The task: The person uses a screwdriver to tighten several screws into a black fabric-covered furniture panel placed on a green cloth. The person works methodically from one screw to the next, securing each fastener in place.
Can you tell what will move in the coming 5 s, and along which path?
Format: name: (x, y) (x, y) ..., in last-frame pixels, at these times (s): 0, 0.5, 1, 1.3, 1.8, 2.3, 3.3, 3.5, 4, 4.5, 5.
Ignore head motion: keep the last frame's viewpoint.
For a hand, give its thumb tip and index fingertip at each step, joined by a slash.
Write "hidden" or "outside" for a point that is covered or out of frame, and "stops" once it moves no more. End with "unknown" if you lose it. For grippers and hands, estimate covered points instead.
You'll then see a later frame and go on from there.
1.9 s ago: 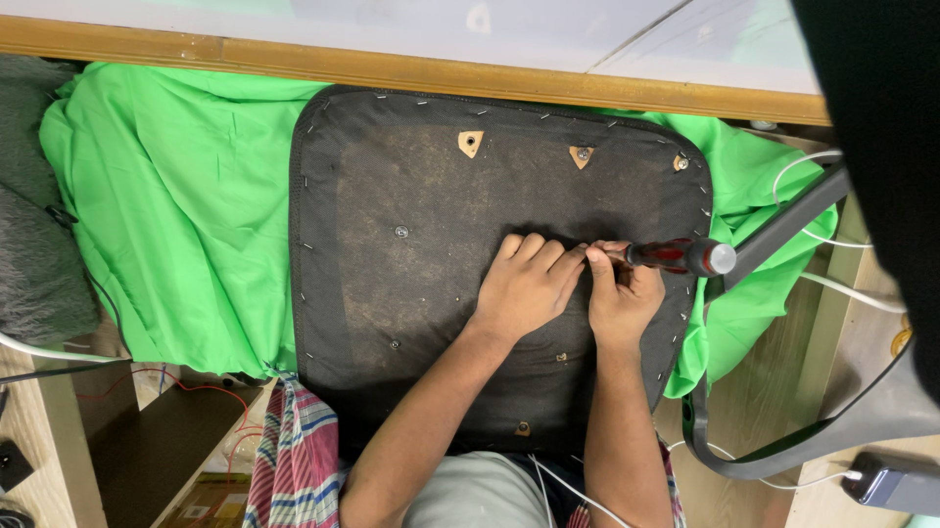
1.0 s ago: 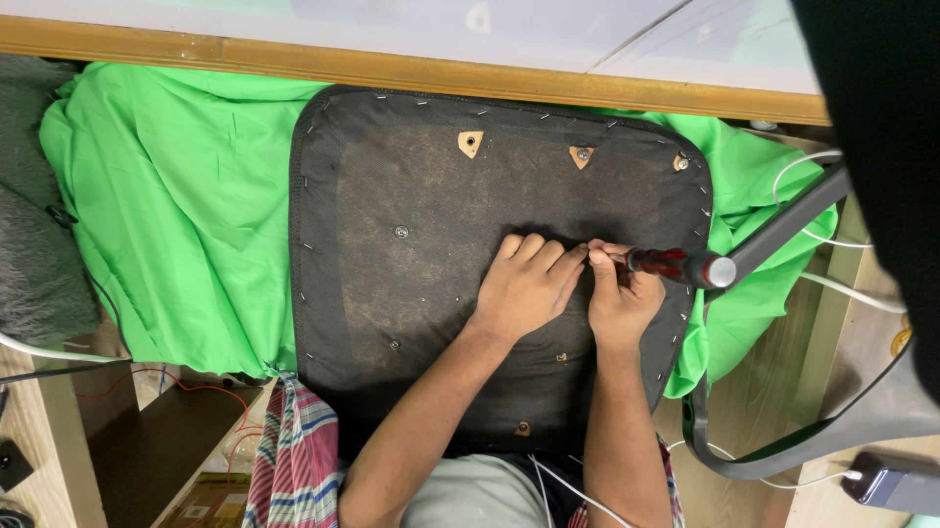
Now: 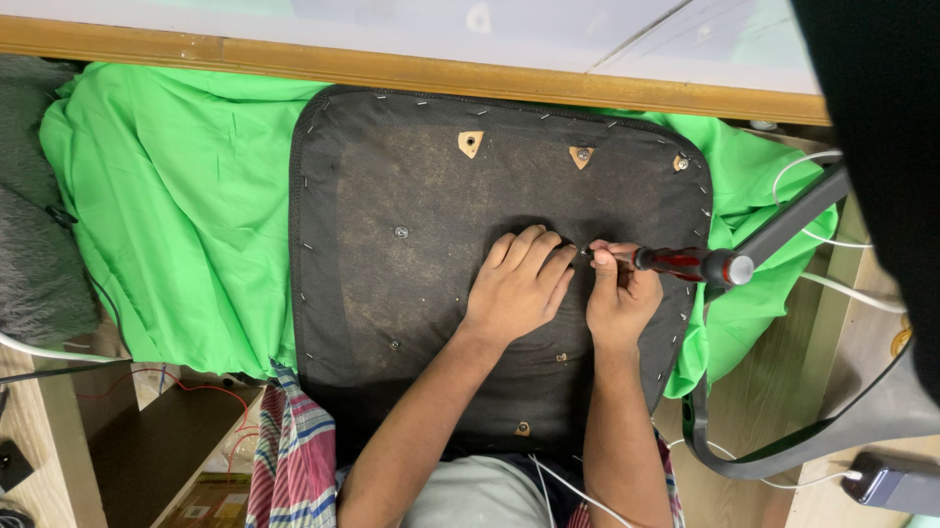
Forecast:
red and black screwdriver: (677, 263) (678, 274) (716, 288) (627, 276) (559, 255) (586, 211) (532, 219) (527, 219) (513, 212) (506, 207) (505, 201)
metal screw: hidden hidden (504, 255) (486, 233) (485, 238) (470, 295) stops
metal screw: hidden hidden hidden hidden (426, 302) (426, 302) (426, 302) (426, 302) (426, 302) (444, 282) (462, 261)
left hand: (571, 270)/(568, 245) (550, 277)/(549, 255) (505, 270)/(495, 236) (464, 259)/(455, 235) (414, 251)/(396, 228) (414, 248)/(401, 226) (452, 313)/(448, 288) (422, 320)/(421, 293) (417, 283)/(415, 273) (461, 221)/(458, 217) (458, 267)/(462, 247)
right hand: (600, 249)/(608, 246) (602, 253)/(603, 249) (620, 260)/(631, 257) (548, 256)/(557, 249) (495, 246)/(502, 240) (529, 253)/(527, 241) (519, 282)/(530, 268) (515, 284)/(528, 271) (499, 278)/(516, 266) (464, 298)/(477, 269) (469, 261)/(475, 253)

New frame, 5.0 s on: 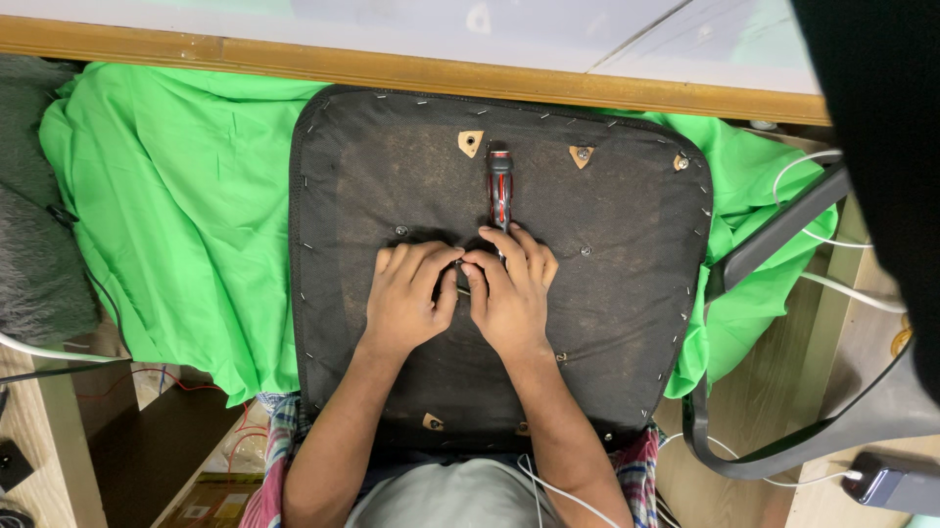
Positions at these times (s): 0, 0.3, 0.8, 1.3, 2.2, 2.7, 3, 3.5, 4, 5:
red and black screwdriver: (501, 202) (498, 203) (514, 203) (532, 195) (551, 194) (544, 225) (571, 228) (594, 210) (537, 159) (528, 167)
metal screw: (457, 263) (458, 258) (469, 157) (466, 142) hidden hidden hidden (477, 155) stops
left hand: (454, 268)/(458, 248) (464, 262)/(457, 247) (461, 165)/(461, 148) (457, 147)/(463, 129) (479, 131)/(471, 115) (472, 164)/(466, 154) (468, 180)/(470, 165) (480, 163)/(474, 154) (475, 163)/(466, 150) (472, 162)/(467, 147)
right hand: (466, 262)/(471, 254) (471, 257)/(472, 250) (504, 238)/(518, 220) (526, 230)/(544, 214) (542, 237)/(559, 180) (529, 268)/(539, 218) (537, 264)/(552, 219) (553, 229)/(587, 196) (495, 164)/(516, 132) (491, 174)/(506, 144)

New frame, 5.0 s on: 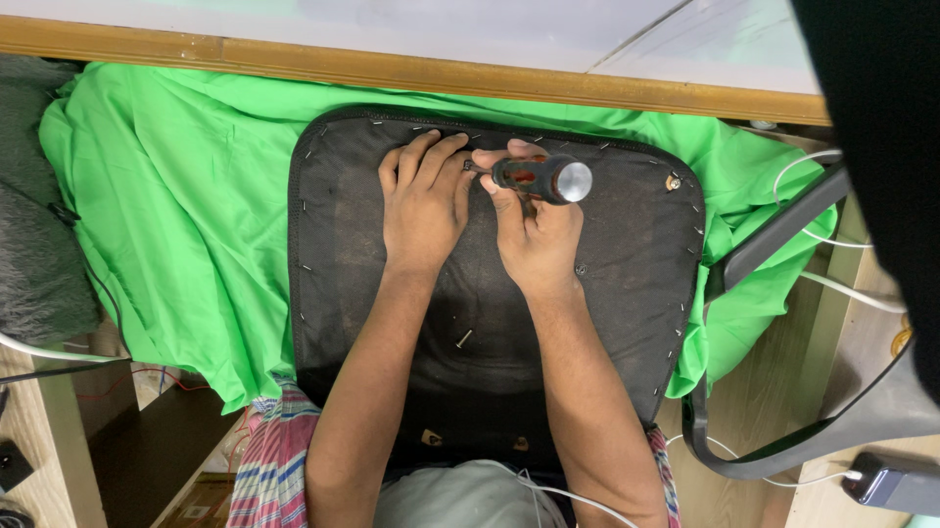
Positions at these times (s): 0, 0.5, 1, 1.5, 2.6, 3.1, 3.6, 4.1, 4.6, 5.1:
red and black screwdriver: (526, 176) (520, 164) (552, 173) (525, 166) (459, 158) (541, 184) (485, 163) (574, 184) (583, 213) (570, 211)
left hand: (471, 170)/(466, 155) (470, 169)/(466, 154) (473, 171)/(467, 158) (472, 170)/(465, 155) (467, 207)/(454, 166) (466, 207)/(453, 159) (467, 207)/(454, 160) (478, 175)/(468, 151) (470, 160)/(464, 156) (469, 161)/(469, 152)
right hand: (490, 183)/(505, 154) (485, 173)/(485, 156) (502, 167)/(507, 153) (486, 168)/(490, 156) (464, 161)/(473, 159) (474, 165)/(485, 158) (465, 165)/(471, 159) (532, 208)/(532, 202) (554, 252)/(546, 250) (553, 251)/(547, 247)

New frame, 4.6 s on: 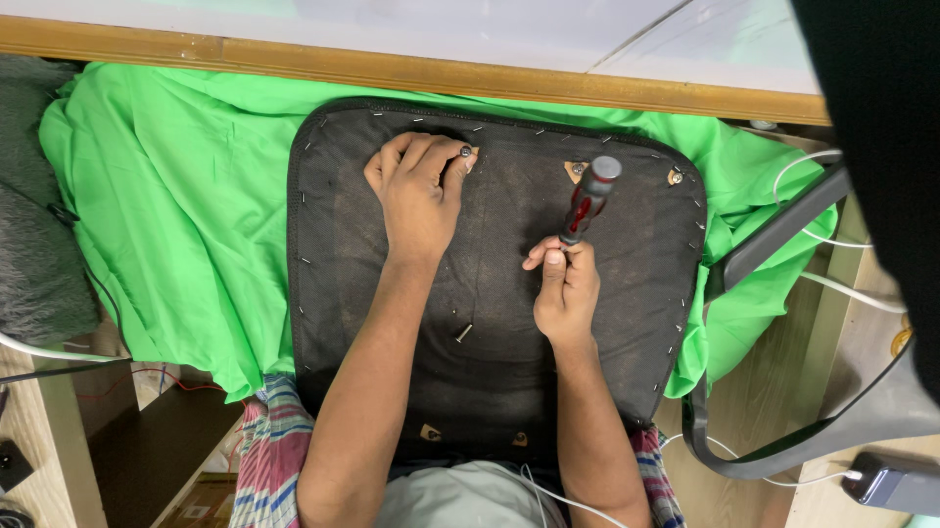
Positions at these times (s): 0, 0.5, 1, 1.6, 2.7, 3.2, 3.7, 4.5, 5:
red and black screwdriver: (583, 210) (570, 208) (569, 206) (593, 181) (491, 172) (494, 164) (482, 155) (495, 147) (482, 140)
left hand: (469, 156)/(464, 153) (468, 157)/(468, 148) (481, 162)/(473, 152) (471, 163)/(469, 145) (468, 165)/(471, 145) (468, 162)/(468, 146) (467, 164)/(466, 148) (441, 187)/(453, 125) (441, 188)/(453, 123)
right hand: (553, 249)/(546, 247) (553, 248)/(546, 244) (553, 248)/(547, 244) (519, 173)/(516, 164) (465, 164)/(473, 155) (469, 165)/(469, 149) (475, 158)/(481, 154) (474, 157)/(469, 145) (462, 154)/(471, 147)

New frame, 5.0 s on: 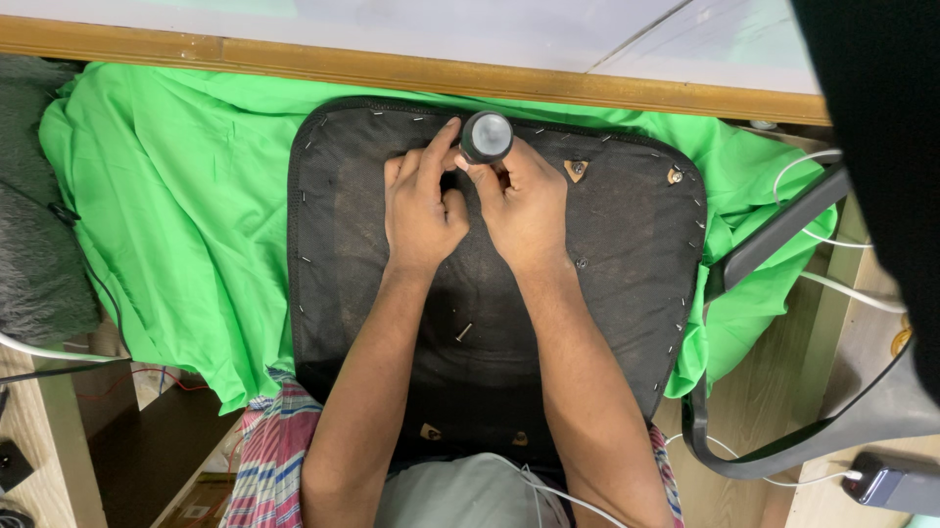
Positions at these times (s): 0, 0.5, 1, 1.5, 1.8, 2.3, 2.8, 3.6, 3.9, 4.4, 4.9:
red and black screwdriver: (483, 141) (507, 141) (520, 141) (505, 144) (508, 141) (498, 157) (501, 160) (489, 137) (492, 134) (504, 130) (482, 135)

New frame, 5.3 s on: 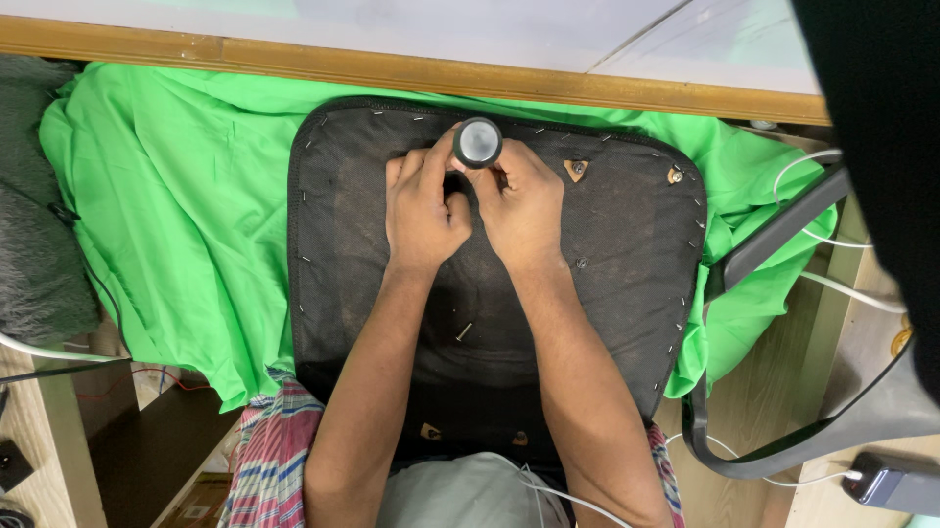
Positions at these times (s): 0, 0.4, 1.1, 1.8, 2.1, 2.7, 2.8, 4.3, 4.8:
red and black screwdriver: (474, 145) (488, 141) (515, 135) (495, 128) (520, 129) (485, 128) (488, 122) (524, 127) (455, 140)
left hand: (447, 193)/(458, 129) (447, 192)/(458, 129) (448, 193)/(459, 130) (445, 194)/(458, 130) (445, 196)/(456, 132) (449, 193)/(456, 131) (450, 191)/(452, 130) (450, 188)/(452, 138) (450, 187)/(456, 152)

